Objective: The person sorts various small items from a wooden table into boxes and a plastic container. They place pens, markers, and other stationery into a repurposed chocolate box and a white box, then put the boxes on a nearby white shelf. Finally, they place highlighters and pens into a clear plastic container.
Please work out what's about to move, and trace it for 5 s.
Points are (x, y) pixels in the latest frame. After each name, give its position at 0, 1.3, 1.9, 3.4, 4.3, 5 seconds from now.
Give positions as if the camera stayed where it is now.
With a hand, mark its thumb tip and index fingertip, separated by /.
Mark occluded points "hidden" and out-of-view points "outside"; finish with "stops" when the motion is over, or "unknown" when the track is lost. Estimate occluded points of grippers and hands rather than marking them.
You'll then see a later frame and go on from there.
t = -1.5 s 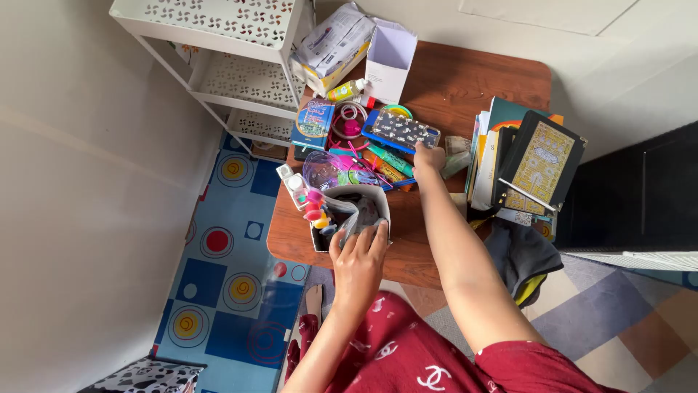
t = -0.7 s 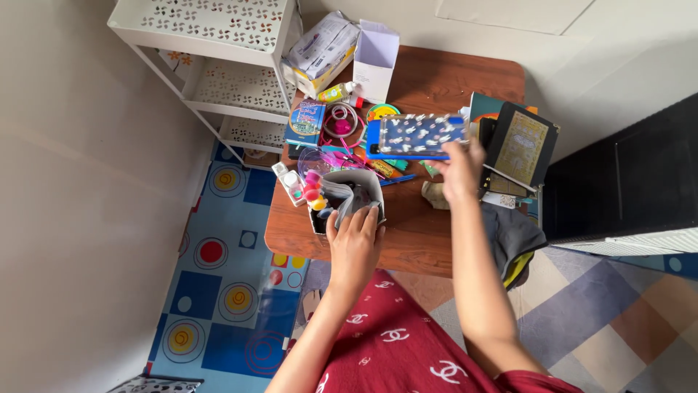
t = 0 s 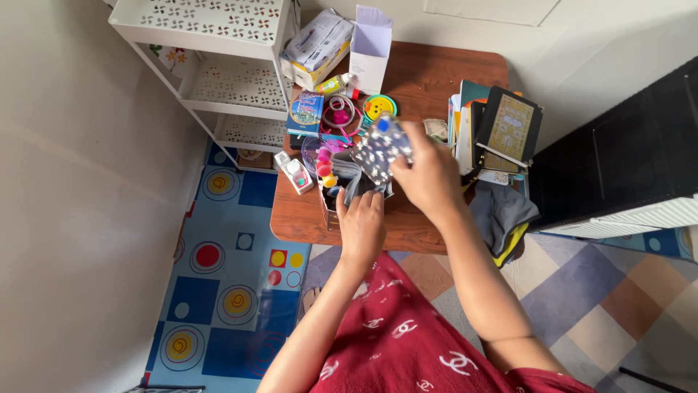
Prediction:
brown chocolate box: (347, 192) (352, 189) (348, 190) (356, 186) (352, 184) (332, 216)
blue and patterned phone cases: (383, 150) (359, 154) (359, 154) (359, 154) (361, 157) (336, 189)
small green plastic packet: (435, 147) (435, 147) (435, 147) (368, 191) (357, 191) (336, 223)
left hand: (375, 205)/(379, 199) (381, 214)/(383, 193) (391, 217)/(396, 199) (365, 230)/(371, 210) (338, 215)/(331, 212) (312, 249)/(290, 220)
right hand: (404, 157)/(398, 128) (394, 175)/(395, 158) (424, 182)/(428, 166) (386, 183)/(371, 176) (358, 202)/(383, 158) (343, 250)/(352, 184)

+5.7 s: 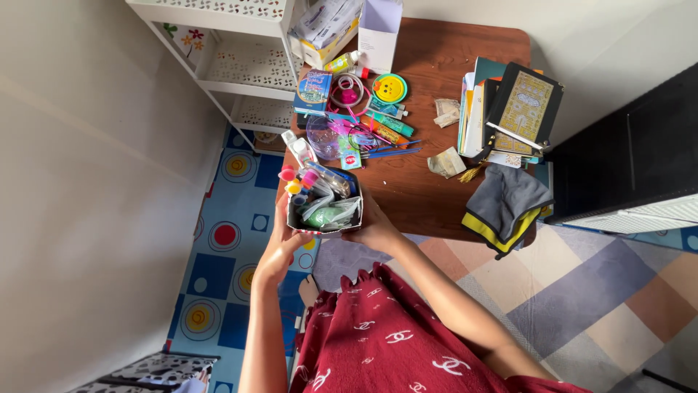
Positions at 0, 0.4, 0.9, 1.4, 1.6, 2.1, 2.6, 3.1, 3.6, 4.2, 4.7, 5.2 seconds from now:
brown chocolate box: (325, 205) (310, 199) (308, 205) (313, 203) (315, 203) (318, 202) (322, 198) (319, 200) (326, 201) (380, 174) (394, 159) (396, 161)
blue and patterned phone cases: (332, 179) (308, 170) (297, 177) (301, 174) (303, 174) (309, 174) (314, 172) (315, 172) (320, 168) (381, 135) (401, 113) (403, 114)
small green plastic packet: (325, 216) (310, 209) (309, 218) (312, 214) (314, 214) (322, 213) (324, 212) (322, 214) (330, 211) (385, 182) (401, 165) (404, 165)
green sachet with red logo: (349, 153) (349, 153) (349, 157) (373, 171) (389, 162) (325, 199) (337, 192) (342, 195) (344, 190) (400, 159) (415, 142) (417, 142)
folded beige paper packet: (446, 163) (446, 163) (446, 163) (446, 163) (446, 163) (446, 163) (446, 163) (446, 163) (446, 163) (429, 164) hidden hidden
crumpled cream paper packet: (446, 112) (446, 112) (446, 112) (446, 112) (446, 112) (446, 112) (446, 112) (446, 112) (446, 112) (446, 112) (447, 110) (441, 131)
left hand: (315, 234)/(294, 187) (286, 210)/(275, 180) (286, 223)/(273, 184) (290, 221)/(272, 190) (293, 218)/(274, 189) (299, 219)/(280, 191) (301, 215)/(279, 190) (294, 234)/(281, 183) (320, 238)/(293, 179) (375, 208)/(341, 162) (401, 190)/(358, 146) (400, 191)/(359, 144)
right hand: (342, 239)/(351, 179) (330, 236)/(334, 180) (345, 178)/(345, 175) (383, 172)/(384, 168) (406, 162)/(410, 145) (344, 190)/(327, 199) (372, 218)/(372, 167) (322, 242)/(341, 195) (345, 231)/(349, 205) (431, 165)/(435, 145) (425, 147)/(429, 130) (427, 152)/(434, 141)

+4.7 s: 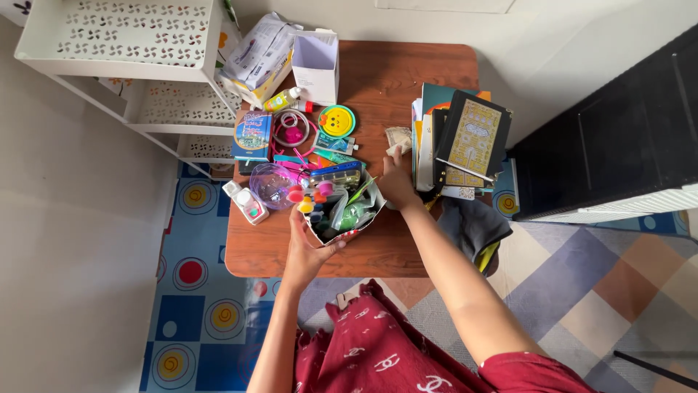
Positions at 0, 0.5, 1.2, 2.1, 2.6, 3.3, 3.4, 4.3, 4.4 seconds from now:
brown chocolate box: (342, 210) (345, 210) (351, 209) (345, 213) (346, 206) (330, 213) stops
folded beige paper packet: hidden hidden (401, 201) (389, 215) (408, 205) (326, 222) (327, 220) hidden hidden
crumpled cream paper packet: (398, 141) (396, 159) hidden hidden (416, 198) hidden hidden hidden hidden
right hand: (382, 177)/(385, 159) (386, 179)/(392, 167) (389, 168)/(398, 171) (402, 207)/(402, 185) (432, 187)/(415, 174) (347, 205)/(339, 214) (347, 208)/(339, 209) (330, 226)/(333, 217) (333, 228)/(333, 218)

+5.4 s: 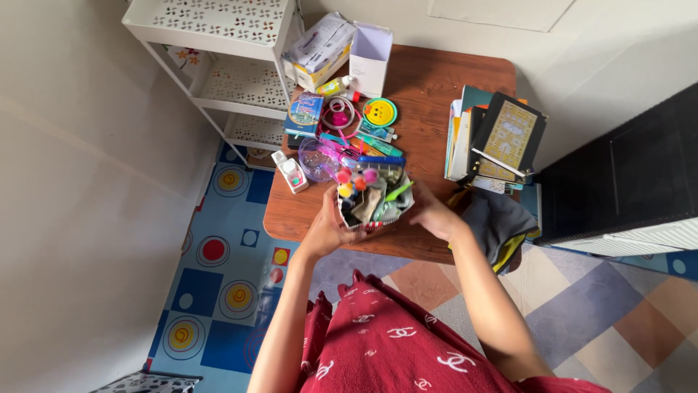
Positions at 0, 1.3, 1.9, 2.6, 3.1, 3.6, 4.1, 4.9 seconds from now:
brown chocolate box: (373, 201) (148, 227) (109, 149) outside outside outside outside outside
blue and patterned phone cases: (382, 167) (114, 189) (75, 101) outside outside outside outside outside
green sachet with red logo: (398, 192) (157, 217) (115, 133) outside outside outside outside outside
folded beige paper packet: (369, 203) (116, 225) (73, 139) outside outside outside outside outside
left hand: (369, 240)/(344, 186) (161, 263)/(131, 203) (126, 180)/(92, 123) (106, 33)/outside outside outside (163, 11)/outside (165, 33)/(158, 1)
right hand: (405, 228)/(402, 176) (189, 257)/(206, 211) (147, 181)/(171, 139) (132, 44)/(156, 7) (142, 5)/outside (164, 3)/outside (193, 29)/(202, 3) (193, 21)/(206, 1)

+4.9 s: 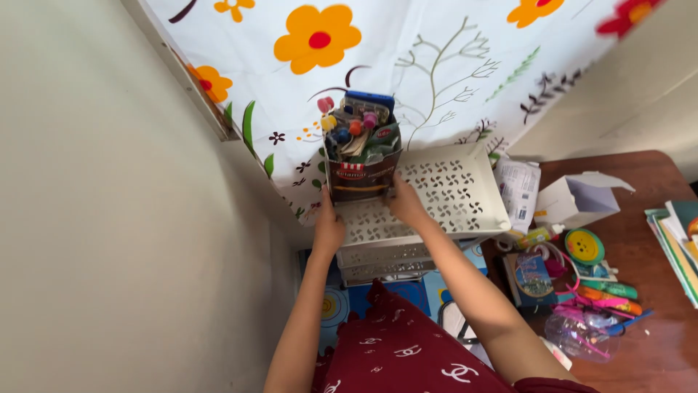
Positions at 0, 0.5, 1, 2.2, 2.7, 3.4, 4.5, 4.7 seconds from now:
clear purple plastic container: (571, 330) (571, 330) (571, 330) (571, 330) (571, 330) (595, 322) (689, 378) (671, 373)
bunch of blue paintbrushes: (627, 323) (627, 323) (627, 323) (627, 323) (627, 323) (627, 323) (684, 308) (695, 306)
left hand: (337, 218)/(325, 186) (355, 252)/(328, 227) (417, 355)/(401, 327) outside outside/(649, 392) (622, 363)/(613, 349) outside/(689, 379) outside
right hand: (377, 200)/(382, 172) (413, 237)/(413, 216) (447, 331)/(438, 313) outside outside/(654, 373) (654, 380)/(655, 348) (694, 359)/outside outside/(697, 350)

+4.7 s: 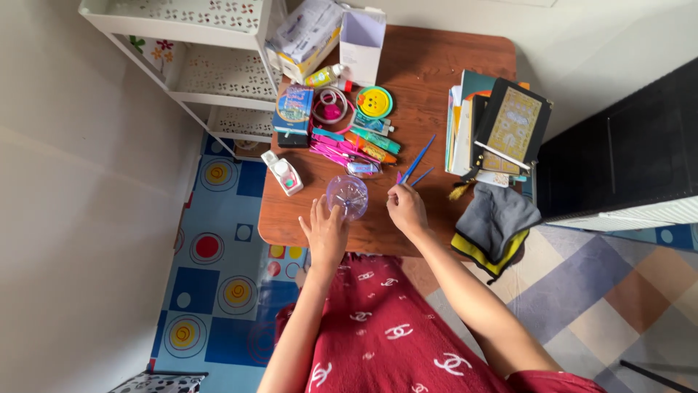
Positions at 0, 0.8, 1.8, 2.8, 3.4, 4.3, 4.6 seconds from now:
clear purple plastic container: (347, 198) (320, 148) stops
bunch of blue paintbrushes: (413, 169) (399, 177) stops
open white box: (362, 47) (362, 47) (380, 48) (251, 61) (261, 64) (366, 156) (364, 176)
yellow glue bottle: (323, 76) (323, 76) (323, 76) (323, 76) (329, 78) (406, 161) (407, 157)
glue tube with red cap: (345, 85) (345, 85) (345, 85) hidden hidden (412, 187) (414, 183)
left hand: (347, 221)/(341, 212) (337, 153)/(330, 134) (349, 115)/(342, 74) (246, 74)/(238, 71) (253, 71)/(247, 73) (354, 173)/(348, 169) (353, 199)/(348, 194)
right hand: (392, 197)/(391, 196) (371, 95)/(369, 81) (385, 91)/(383, 83) (333, 62)/(329, 43) (348, 85)/(353, 82) (403, 172)/(404, 181) (415, 177)/(430, 172)

